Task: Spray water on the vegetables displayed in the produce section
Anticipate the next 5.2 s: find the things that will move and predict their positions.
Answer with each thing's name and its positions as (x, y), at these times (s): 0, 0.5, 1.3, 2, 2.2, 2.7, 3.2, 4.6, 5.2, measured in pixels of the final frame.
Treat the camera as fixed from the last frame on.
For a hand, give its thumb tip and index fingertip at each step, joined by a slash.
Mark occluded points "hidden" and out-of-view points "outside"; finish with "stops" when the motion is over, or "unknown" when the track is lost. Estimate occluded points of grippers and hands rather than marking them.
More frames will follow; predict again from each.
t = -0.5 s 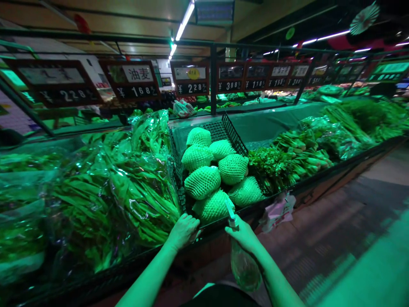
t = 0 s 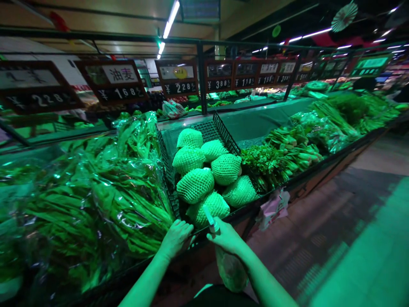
clear plastic spray bottle: (228, 258) (232, 244) (208, 213) (221, 198) (230, 200) (235, 200) (237, 201) (242, 200) (245, 194)
left hand: (194, 235)/(191, 235) (196, 235)/(196, 225) (200, 246)/(194, 213) (199, 239)/(194, 212) (199, 239)/(195, 213) (198, 237)/(195, 220) (202, 224)/(201, 216) (227, 183)/(226, 177) (233, 159)/(231, 158)
right hand: (210, 237)/(213, 231) (214, 222)/(216, 218) (195, 192)/(199, 190) (210, 180)/(213, 177) (220, 182)/(224, 179) (227, 185)/(230, 179) (230, 188)/(233, 181) (236, 201)/(237, 186) (240, 195)/(241, 182)

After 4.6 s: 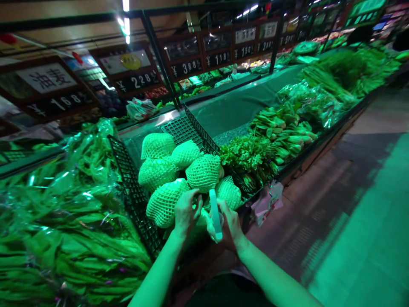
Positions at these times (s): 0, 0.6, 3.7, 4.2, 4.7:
clear plastic spray bottle: (216, 223) (218, 217) hidden (301, 192) (323, 203)
left hand: (201, 198)/(201, 190) (209, 163)/(208, 162) (240, 183)/(242, 187) stops

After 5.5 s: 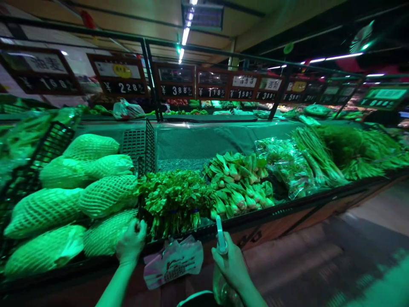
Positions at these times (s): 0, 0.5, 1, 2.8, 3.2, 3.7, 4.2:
clear plastic spray bottle: (224, 273) (255, 238) (274, 213) (331, 184) (329, 188) (340, 191) (338, 197)
right hand: (215, 250)/(216, 242) (243, 218)/(244, 215) (265, 195)/(264, 191) (319, 175)/(316, 170) (317, 182)/(309, 174) (327, 178)/(321, 175) (325, 190)/(321, 186)

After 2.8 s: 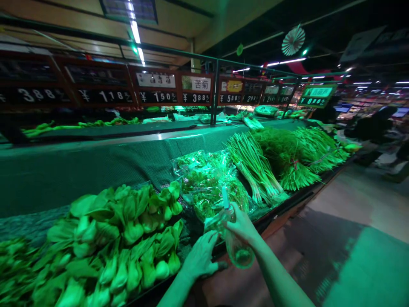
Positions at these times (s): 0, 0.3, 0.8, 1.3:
clear plastic spray bottle: (236, 239) (235, 245) (254, 242) (249, 255)
right hand: (224, 222)/(224, 211) (220, 234)/(216, 217) (240, 221)/(239, 211) (235, 243)/(233, 233)

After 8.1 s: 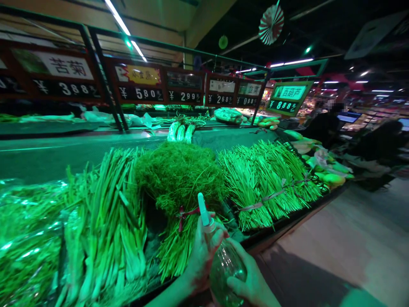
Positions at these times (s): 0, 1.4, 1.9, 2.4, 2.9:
clear plastic spray bottle: (223, 264) (296, 260) (368, 271) (335, 248) (306, 224)
left hand: (222, 229)/(215, 216) (283, 225)/(262, 223) (369, 233)/(348, 232) (345, 222)/(318, 220) (302, 198)/(285, 200)
right hand: (229, 286)/(222, 240) (310, 270)/(278, 245) (375, 272)/(343, 256) (343, 256)/(318, 241) (318, 227)/(286, 216)

